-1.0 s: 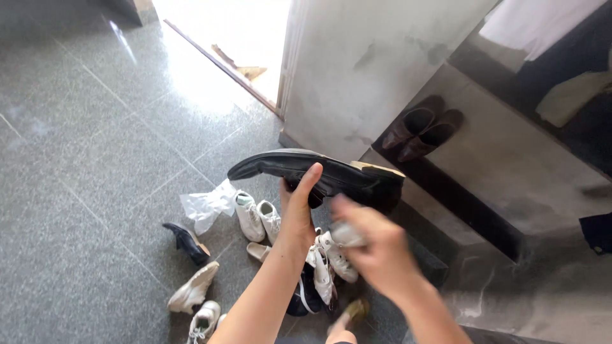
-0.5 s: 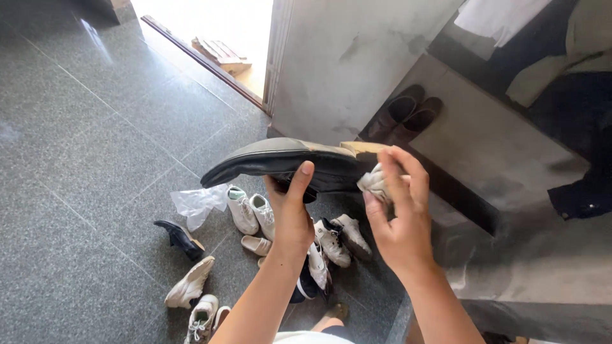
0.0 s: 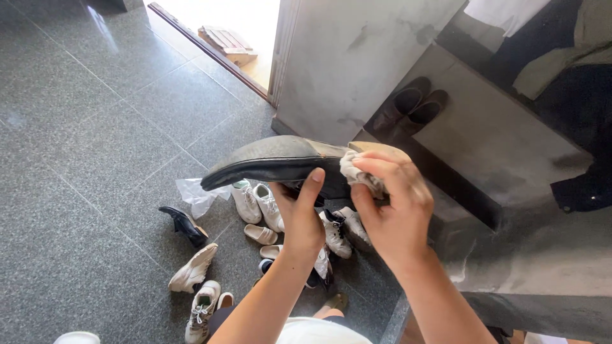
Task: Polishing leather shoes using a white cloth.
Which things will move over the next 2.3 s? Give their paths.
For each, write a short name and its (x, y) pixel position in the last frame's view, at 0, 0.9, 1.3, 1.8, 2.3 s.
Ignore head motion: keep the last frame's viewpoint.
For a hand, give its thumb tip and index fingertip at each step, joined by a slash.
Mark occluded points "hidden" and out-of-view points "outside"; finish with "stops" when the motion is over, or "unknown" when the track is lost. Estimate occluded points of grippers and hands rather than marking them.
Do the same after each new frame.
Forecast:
black leather shoe: (298, 166) (295, 159) (301, 157) (303, 154) (301, 150)
crumpled white cloth: (360, 172) (354, 159) (359, 161) (350, 162) (345, 165)
left hand: (318, 172)/(293, 156) (325, 168)/(299, 148) (330, 165)/(302, 142) (327, 159)/(304, 140) (321, 152)/(295, 137)
right hand: (357, 179)/(364, 162) (360, 166)/(359, 153) (368, 170)/(363, 157) (361, 169)/(357, 155) (351, 172)/(349, 159)

